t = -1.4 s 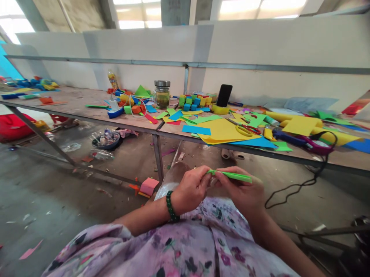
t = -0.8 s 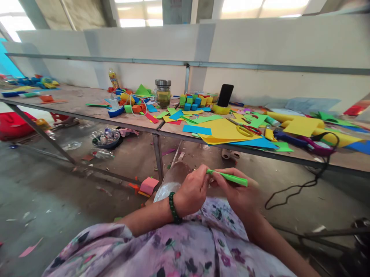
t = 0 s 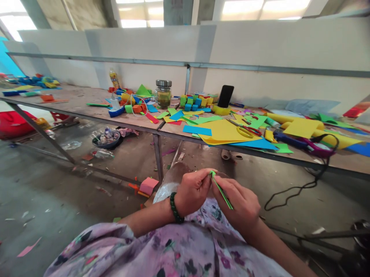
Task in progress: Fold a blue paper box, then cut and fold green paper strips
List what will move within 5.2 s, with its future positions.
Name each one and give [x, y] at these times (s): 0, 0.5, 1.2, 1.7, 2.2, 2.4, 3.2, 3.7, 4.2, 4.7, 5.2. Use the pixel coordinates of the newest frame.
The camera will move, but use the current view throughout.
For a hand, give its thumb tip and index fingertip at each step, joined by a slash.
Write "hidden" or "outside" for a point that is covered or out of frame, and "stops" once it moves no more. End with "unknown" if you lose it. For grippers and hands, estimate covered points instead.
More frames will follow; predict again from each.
accordion-folded green paper strip: [221, 191] [211, 184] [219, 179] [211, 170] [217, 171] [222, 174] [227, 178] [222, 190] [216, 185] [216, 177] [213, 170]
left hand: [212, 175]/[218, 176] [212, 172]/[219, 168] [220, 186]/[220, 193] [219, 179]/[222, 167] [207, 179]/[215, 174] [212, 180]/[216, 168] [211, 179]/[211, 190] [213, 178]/[216, 188] [212, 175]/[223, 173] [215, 181]/[221, 182] [219, 185]/[216, 188]
right hand: [216, 186]/[209, 178] [217, 188]/[207, 175] [222, 179]/[221, 185] [221, 169]/[217, 173] [213, 177]/[216, 172] [214, 178]/[215, 177] [218, 176]/[220, 176] [222, 191]/[214, 184] [215, 190]/[210, 178] [222, 180]/[220, 178] [220, 180]/[221, 183]

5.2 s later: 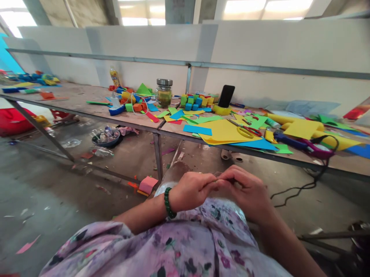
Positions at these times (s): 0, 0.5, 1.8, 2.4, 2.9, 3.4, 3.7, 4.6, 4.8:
accordion-folded green paper strip: [213, 170] [210, 164] [212, 175] [214, 184] [212, 174] [213, 179] [212, 183] [208, 170] [212, 173]
left hand: [218, 185]/[215, 188] [212, 172]/[217, 176] [210, 178]/[212, 182] [214, 180]/[221, 173] [218, 177]/[219, 184] [214, 185]/[211, 189] [211, 187]/[206, 193] [213, 172]/[220, 177] [210, 178]/[212, 184]
right hand: [220, 180]/[221, 183] [209, 176]/[212, 176] [216, 180]/[214, 179] [218, 176]/[216, 175] [215, 174]/[214, 172] [217, 178]/[216, 180] [215, 181]/[213, 187] [214, 176]/[212, 182] [211, 178]/[214, 176]

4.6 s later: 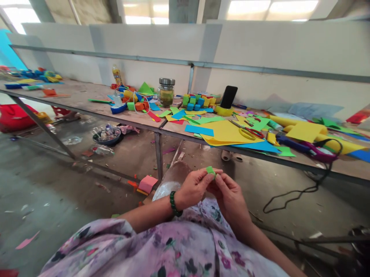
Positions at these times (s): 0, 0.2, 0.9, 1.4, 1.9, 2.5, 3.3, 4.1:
accordion-folded green paper strip: [210, 171] [214, 174] [215, 173] [213, 173] [219, 175] [217, 183] [215, 180] [225, 233]
left hand: [215, 173]/[222, 178] [212, 179]/[214, 185] [211, 176]/[217, 179] [211, 175]/[214, 180] [214, 176]/[222, 177] [218, 185]/[227, 183] [215, 181]/[224, 172] [223, 191]/[234, 202]
right hand: [216, 177]/[214, 183] [214, 179]/[216, 177] [216, 176]/[217, 174] [218, 177]/[216, 177] [234, 183]/[231, 181] [218, 182]/[213, 175] [216, 175]/[208, 166] [204, 193]/[196, 194]

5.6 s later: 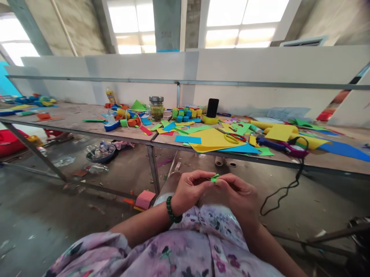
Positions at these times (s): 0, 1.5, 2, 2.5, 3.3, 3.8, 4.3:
accordion-folded green paper strip: [214, 178] [196, 166] [181, 158] [195, 166] [198, 171] [199, 173] [201, 177]
yellow-handled scissors: [228, 136] [230, 136] [258, 118] [233, 188] [229, 192] [229, 192] [225, 191]
left hand: [217, 184]/[217, 176] [194, 164]/[192, 168] [180, 157]/[181, 158] [193, 166]/[194, 166] [198, 170]/[199, 172] [199, 172]/[201, 174] [201, 176]/[202, 176]
right hand: [217, 180]/[216, 183] [228, 131]/[230, 129] [249, 117]/[251, 115] [224, 203]/[216, 176] [220, 202]/[219, 184] [221, 198]/[222, 189] [217, 199]/[219, 189]

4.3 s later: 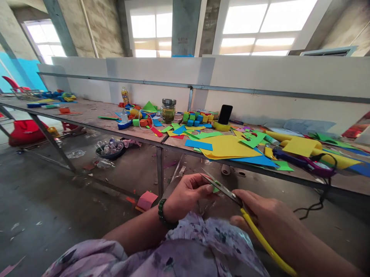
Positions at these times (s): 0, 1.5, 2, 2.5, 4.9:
accordion-folded green paper strip: [216, 189] [199, 172] [196, 158] [201, 155] hidden
yellow-handled scissors: [242, 208] hidden [252, 143] [254, 149] [254, 149]
left hand: [218, 188]/[217, 188] [204, 180]/[204, 163] [202, 164]/[198, 156] [207, 156]/[202, 151] [220, 144]/[210, 147]

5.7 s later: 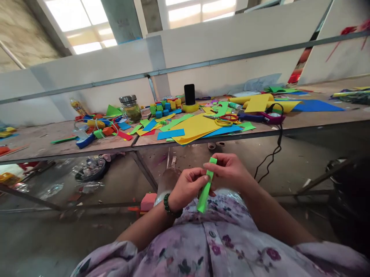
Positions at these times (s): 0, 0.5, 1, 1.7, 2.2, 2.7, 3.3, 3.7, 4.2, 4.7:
long flat green paper strip: [207, 185] [202, 175] [190, 169] [182, 164] [186, 168] [187, 170] [204, 161] [216, 160] [215, 164] [216, 164]
left hand: [214, 176]/[210, 181] [194, 173]/[200, 170] [191, 164]/[197, 166] [171, 154]/[176, 155] [174, 155]/[179, 155] [176, 156]/[185, 155] [202, 178]/[203, 191] [199, 175]/[204, 185] [201, 180]/[205, 192] [204, 182]/[207, 193]
right hand: [204, 164]/[212, 170] [214, 174]/[215, 172] [204, 179]/[210, 192] [208, 181]/[204, 171] [203, 178]/[207, 188] [204, 184]/[207, 196] [197, 175]/[201, 177] [204, 165]/[209, 170] [198, 174]/[203, 180] [199, 177]/[204, 185]

